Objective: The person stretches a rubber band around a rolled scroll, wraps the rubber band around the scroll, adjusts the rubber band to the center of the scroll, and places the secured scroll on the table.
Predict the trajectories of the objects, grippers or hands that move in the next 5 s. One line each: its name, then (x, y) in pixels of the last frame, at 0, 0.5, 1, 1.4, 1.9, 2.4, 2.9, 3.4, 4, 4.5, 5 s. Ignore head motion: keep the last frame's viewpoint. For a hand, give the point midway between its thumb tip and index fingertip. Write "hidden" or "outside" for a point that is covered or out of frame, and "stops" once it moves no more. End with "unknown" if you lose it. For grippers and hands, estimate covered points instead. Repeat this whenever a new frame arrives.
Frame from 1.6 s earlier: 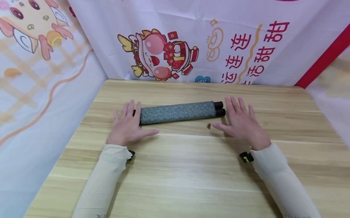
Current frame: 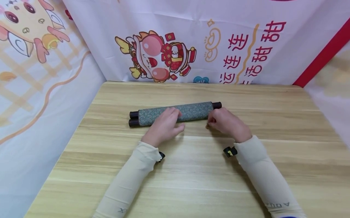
thin tan rubber band: (207, 127) (207, 126) (201, 125) (197, 126) (194, 125) (194, 126) (192, 124) (193, 125) (193, 124) (191, 121) (191, 120)
left hand: (180, 121) (182, 124) (184, 125) (188, 126) (189, 126) (188, 127) (186, 125) (188, 127) (186, 126) (179, 121) (180, 121)
right hand: (205, 125) (204, 126) (199, 124) (195, 125) (193, 125) (193, 125) (192, 127) (192, 127) (195, 126) (200, 122) (197, 121)

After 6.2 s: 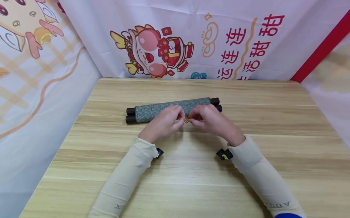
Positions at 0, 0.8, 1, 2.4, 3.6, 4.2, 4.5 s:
thin tan rubber band: (186, 121) (187, 120) (187, 119) (188, 123) (185, 124) (190, 128) (191, 125)
left hand: (181, 119) (180, 118) (178, 117) (182, 118) (163, 121) (184, 126) (185, 126)
right hand: (186, 120) (188, 121) (190, 120) (186, 119) (201, 125) (192, 125) (192, 123)

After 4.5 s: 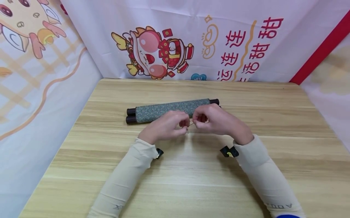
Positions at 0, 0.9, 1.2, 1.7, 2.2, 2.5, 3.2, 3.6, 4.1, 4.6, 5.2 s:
thin tan rubber band: (190, 125) (183, 117) (185, 117) (188, 120) (187, 124) (189, 122) (187, 121) (186, 122) (186, 124) (188, 123) (205, 115)
left hand: (185, 127) (158, 112) (165, 113) (179, 119) (182, 121) (185, 123) (175, 117) (176, 118) (177, 119) (177, 121) (179, 123)
right hand: (192, 123) (203, 119) (200, 117) (193, 119) (189, 120) (186, 123) (193, 118) (190, 119) (188, 121) (188, 120) (197, 111)

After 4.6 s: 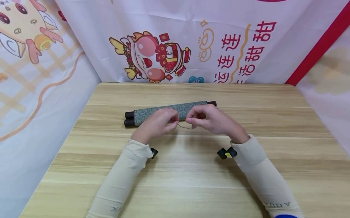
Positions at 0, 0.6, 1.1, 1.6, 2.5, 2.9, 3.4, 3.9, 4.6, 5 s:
thin tan rubber band: (186, 125) (202, 117) (213, 113) (216, 113) (218, 112) (220, 111) (221, 112) (220, 112) (224, 109) (225, 110)
left hand: (175, 123) (176, 125) (176, 125) (176, 125) (181, 115) (188, 110) (195, 110) (193, 113) (191, 109) (189, 111)
right hand: (185, 122) (194, 113) (205, 108) (209, 107) (214, 106) (215, 106) (215, 106) (216, 105) (220, 103) (221, 104)

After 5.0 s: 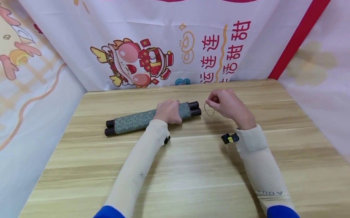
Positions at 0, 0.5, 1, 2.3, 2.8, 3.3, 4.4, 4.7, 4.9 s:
rolled green scroll with dark rod ends: (153, 119) (152, 125) (151, 128) (151, 128) (149, 128) stops
thin tan rubber band: (209, 109) (209, 110) (207, 112) (202, 116) (199, 115) (195, 112) (190, 111) stops
left hand: (176, 114) (176, 119) (176, 124) (177, 122) (175, 121) stops
right hand: (205, 104) (204, 105) (202, 107) (195, 112) (195, 113) (193, 114) stops

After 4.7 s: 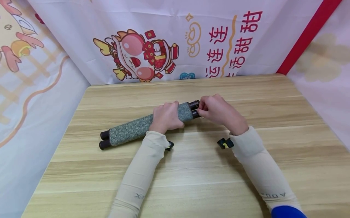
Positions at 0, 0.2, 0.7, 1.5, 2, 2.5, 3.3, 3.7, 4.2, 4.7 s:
rolled green scroll with dark rod ends: (151, 124) (152, 125) (155, 126) (160, 127) (163, 128) (167, 129) (160, 128) (155, 126) (150, 125) (148, 125)
thin tan rubber band: (196, 107) (197, 108) (201, 112) (207, 116) (210, 118) (213, 120) (203, 117) (195, 111) (188, 106) (186, 106)
left hand: (178, 116) (178, 116) (182, 119) (186, 122) (190, 125) (193, 127) (189, 121) (184, 118) (177, 115) (177, 114)
right hand: (196, 111) (197, 111) (198, 109) (200, 108) (202, 109) (201, 111) (194, 111) (190, 110) (188, 113) (186, 117)

